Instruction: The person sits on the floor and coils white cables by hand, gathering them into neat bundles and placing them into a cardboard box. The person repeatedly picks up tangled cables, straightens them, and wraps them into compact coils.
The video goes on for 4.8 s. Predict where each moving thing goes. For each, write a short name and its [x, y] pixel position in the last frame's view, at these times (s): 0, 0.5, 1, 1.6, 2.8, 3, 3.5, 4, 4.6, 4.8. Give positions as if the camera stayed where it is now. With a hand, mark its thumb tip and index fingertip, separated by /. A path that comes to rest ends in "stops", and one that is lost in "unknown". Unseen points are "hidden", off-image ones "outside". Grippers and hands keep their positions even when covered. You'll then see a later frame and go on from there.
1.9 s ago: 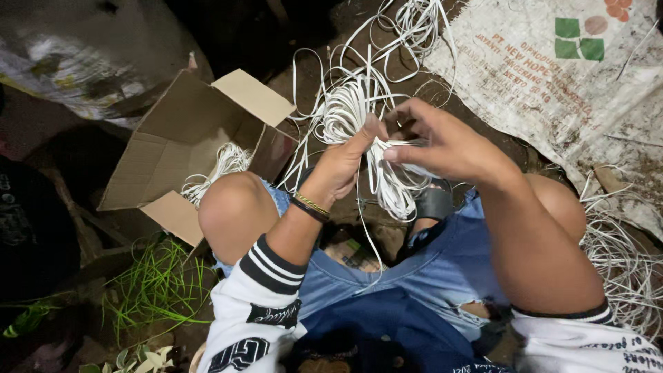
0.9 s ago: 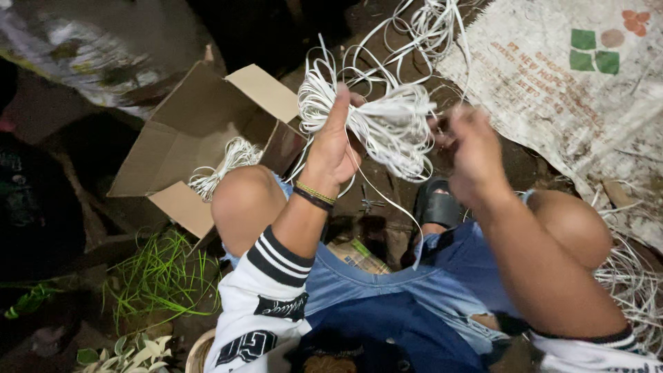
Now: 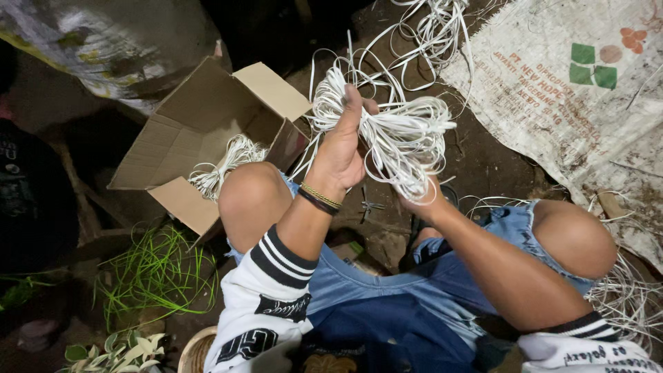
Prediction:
coiled white cable bundle: [373, 126] [379, 144] [377, 147] [358, 137] [365, 131] [364, 132] [359, 129] [362, 131] [358, 99] [338, 91]
left hand: [346, 90]/[374, 113] [363, 107]/[379, 138] [366, 117]/[378, 150] [348, 107]/[369, 121] [372, 138]/[384, 117] [381, 135]/[386, 122] [365, 131]/[377, 118] [365, 140]/[379, 124] [363, 119]/[361, 91] [343, 105]/[328, 80]
right hand: [385, 169]/[385, 157] [409, 130]/[409, 117] [475, 49]/[474, 56] [534, 36]/[536, 36] [646, 70]/[627, 114] [613, 111]/[608, 147] outside/[647, 114] outside outside/[651, 135] [582, 153]/[587, 171]

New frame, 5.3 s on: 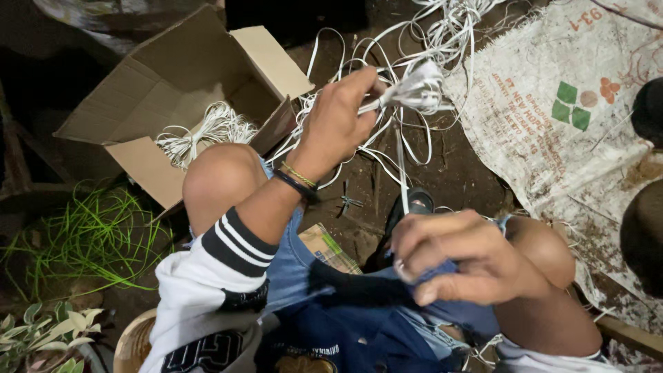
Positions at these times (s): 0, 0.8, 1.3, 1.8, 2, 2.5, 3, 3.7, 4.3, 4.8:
coiled white cable bundle: [387, 98] [401, 123] [404, 124] [402, 123] [401, 123] [401, 123] [403, 125] [404, 126] [410, 126] [413, 130]
left hand: [371, 107]/[376, 89] [397, 138]/[396, 119] [397, 137]/[394, 121] [399, 136]/[397, 120] [401, 135]/[396, 118] [401, 136]/[395, 118] [395, 136]/[396, 118] [395, 136]/[395, 119] [402, 141]/[402, 122] [402, 144]/[404, 124]
right hand: [424, 288]/[419, 275] [419, 130]/[427, 124] [419, 131]/[430, 126] [413, 133]/[421, 127] [413, 136]/[419, 124] [427, 138]/[431, 137] [414, 130]/[427, 128] [413, 127]/[426, 129] [421, 131]/[432, 131] [422, 136]/[425, 136]

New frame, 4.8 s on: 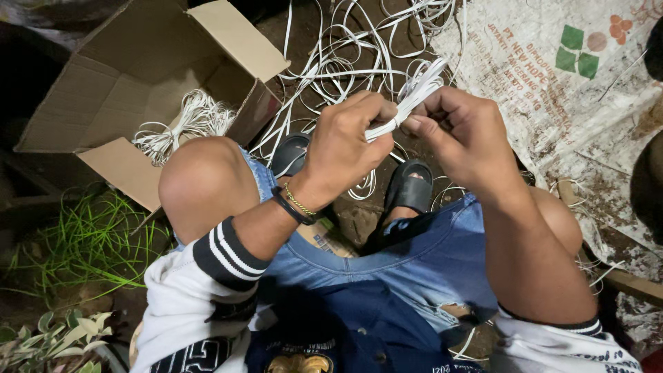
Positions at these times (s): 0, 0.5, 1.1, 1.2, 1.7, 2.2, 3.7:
right hand: [409, 122]/[412, 122] [408, 122]/[417, 121] [410, 129]/[416, 123] [412, 129]/[420, 122] [412, 121]/[425, 120] [416, 130]/[427, 125] [406, 128]/[415, 105]

